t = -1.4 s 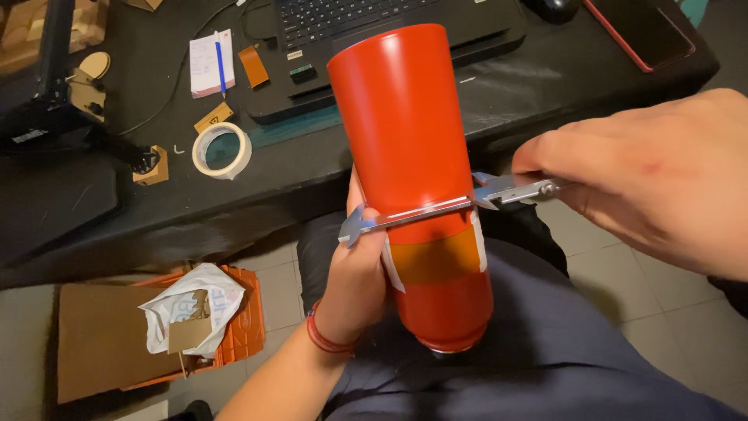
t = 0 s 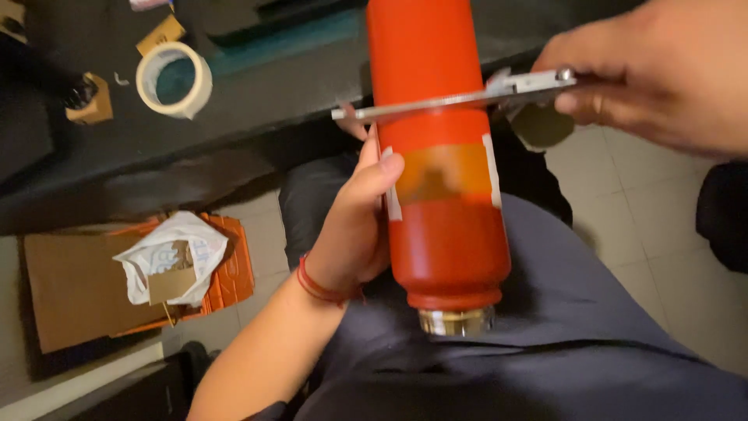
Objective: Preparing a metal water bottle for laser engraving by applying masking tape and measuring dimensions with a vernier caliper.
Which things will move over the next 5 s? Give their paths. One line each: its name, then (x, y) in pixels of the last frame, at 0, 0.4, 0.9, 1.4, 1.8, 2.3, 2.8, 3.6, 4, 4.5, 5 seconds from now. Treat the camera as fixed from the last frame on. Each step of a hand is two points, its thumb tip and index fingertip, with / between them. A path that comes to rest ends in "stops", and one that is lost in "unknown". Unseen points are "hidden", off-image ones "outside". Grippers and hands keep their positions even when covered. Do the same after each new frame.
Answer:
red metal water bottle: (438, 146) (427, 140) (407, 147) (352, 27) outside outside outside outside stops
steel vernier caliper: (485, 96) (478, 85) (468, 58) outside outside outside outside (501, 52) outside (470, 91) (363, 92)
left hand: (397, 160)/(422, 102) (401, 168)/(412, 107) (373, 160)/(389, 94) (397, 152)/outside (415, 11)/outside (421, 13)/outside (423, 29)/outside (345, 107)/(335, 68) (455, 218)/(461, 227) (360, 150)/(382, 181) (258, 83)/(283, 121)
right hand: (564, 101)/(543, 97) (544, 86)/(527, 89) (523, 83)/(525, 105) (598, 80)/(568, 93) outside outside outside (608, 40)/(572, 16) (508, 80)/(486, 68) (387, 140)/(361, 109) (529, 46)/(510, 123)

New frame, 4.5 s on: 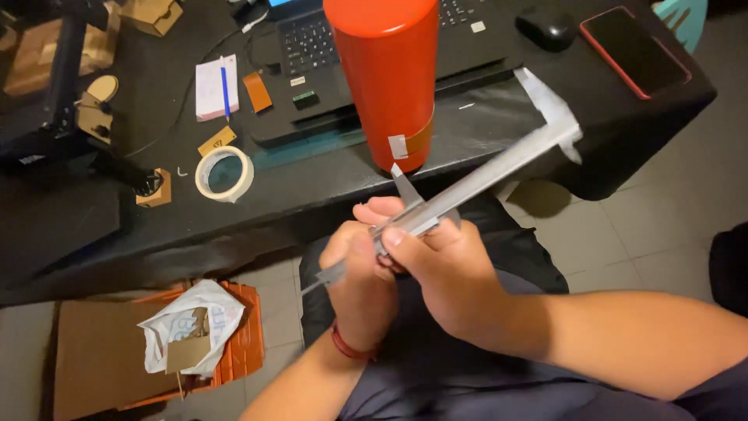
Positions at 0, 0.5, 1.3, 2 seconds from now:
steel vernier caliper: (450, 200) (372, 199) (358, 153) (344, 97)
left hand: (370, 243)/(387, 264) (296, 192)/(312, 218) (313, 158)/(323, 199) (296, 100)/(313, 141)
right hand: (390, 235)/(371, 211) (489, 170)/(483, 222) (478, 118)/(478, 156) (476, 59)/(468, 101)

